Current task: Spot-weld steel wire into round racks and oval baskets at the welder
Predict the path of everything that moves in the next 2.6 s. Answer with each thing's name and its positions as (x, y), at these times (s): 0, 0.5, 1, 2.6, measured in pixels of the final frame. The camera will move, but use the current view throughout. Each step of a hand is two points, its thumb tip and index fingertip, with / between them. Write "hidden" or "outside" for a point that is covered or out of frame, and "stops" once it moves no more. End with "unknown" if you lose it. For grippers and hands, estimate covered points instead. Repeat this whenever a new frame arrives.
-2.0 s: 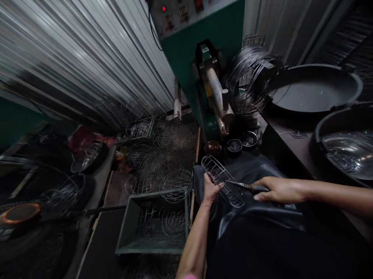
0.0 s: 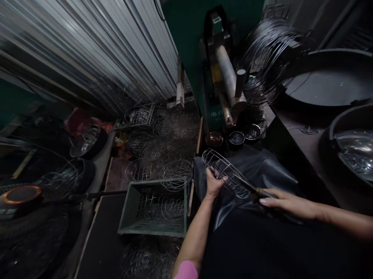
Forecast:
round wire basket rack: (226, 173) (233, 165) (237, 166) (233, 170)
yellow-handled pliers: (258, 192) (270, 178) (274, 176) (277, 198)
left hand: (227, 176)/(214, 171) (233, 170)/(221, 165) (235, 171)/(225, 165) (234, 172)/(222, 168)
right hand: (259, 198)/(252, 199) (269, 183)/(262, 188) (270, 180)/(268, 182) (281, 198)/(273, 212)

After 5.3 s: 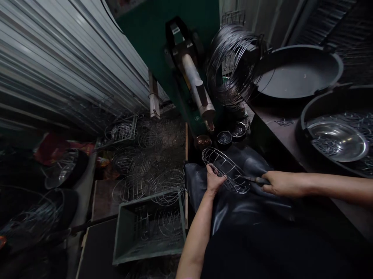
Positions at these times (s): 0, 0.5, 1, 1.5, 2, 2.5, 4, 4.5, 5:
round wire basket rack: (226, 170) (222, 167) (216, 166) (215, 157) (216, 142) (215, 140) (210, 147) (214, 163) (209, 158)
yellow-handled pliers: hidden (264, 175) (265, 181) (250, 180) (241, 156) (240, 146) (262, 150) (268, 166) (264, 163)
left hand: (226, 175)/(215, 168) (223, 172)/(212, 167) (215, 169)/(205, 166) (219, 160)/(206, 159) (218, 145)/(207, 143) (217, 142)/(207, 143) (209, 151)/(200, 150) (211, 166)/(201, 161) (213, 166)/(202, 161)

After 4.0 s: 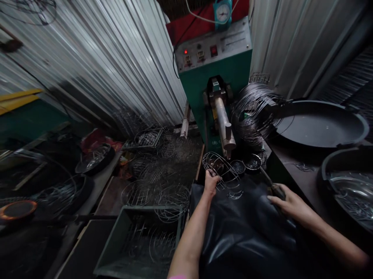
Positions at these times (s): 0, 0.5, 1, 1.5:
round wire basket rack: (223, 174) (224, 190) (221, 185) (221, 185)
yellow-handled pliers: (274, 190) (280, 210) (275, 204) (276, 204)
left hand: (221, 177)/(213, 174) (220, 192)/(212, 185) (223, 193)/(214, 185) (223, 194)/(215, 186)
right hand: (268, 195)/(271, 188) (272, 214)/(271, 219) (276, 214)/(274, 211) (277, 215)/(276, 209)

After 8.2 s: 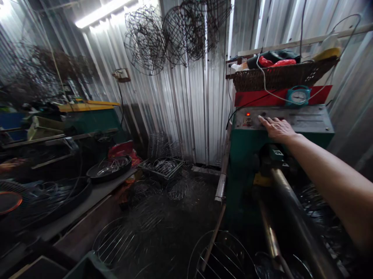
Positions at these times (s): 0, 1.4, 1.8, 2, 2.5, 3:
right hand: (267, 126)/(258, 117) (254, 135)/(247, 121) (246, 136)/(241, 122) (248, 138)/(242, 124) outside outside

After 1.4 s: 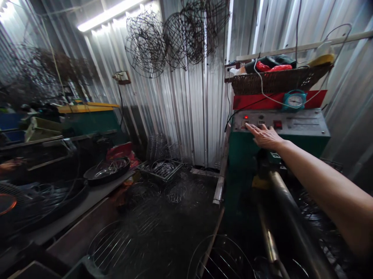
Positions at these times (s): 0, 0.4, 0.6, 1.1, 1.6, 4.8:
right hand: (252, 137)/(245, 124) (244, 139)/(239, 125) (246, 141)/(240, 127) outside outside unknown

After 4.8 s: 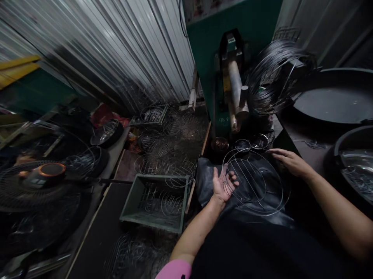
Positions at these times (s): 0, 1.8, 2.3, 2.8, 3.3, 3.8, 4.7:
round wire basket rack: (252, 182) (255, 180) (256, 179) (259, 178) (259, 178) (260, 179) (250, 176)
steel wire ring: hidden (265, 187) (264, 187) (267, 183) (260, 179) (267, 180) (247, 159)
left hand: (215, 167)/(228, 165) (218, 168)/(230, 163) (218, 167)/(231, 163) (229, 165)/(233, 161) (226, 165)/(234, 162) (229, 164)/(236, 161) (228, 170)/(220, 156)

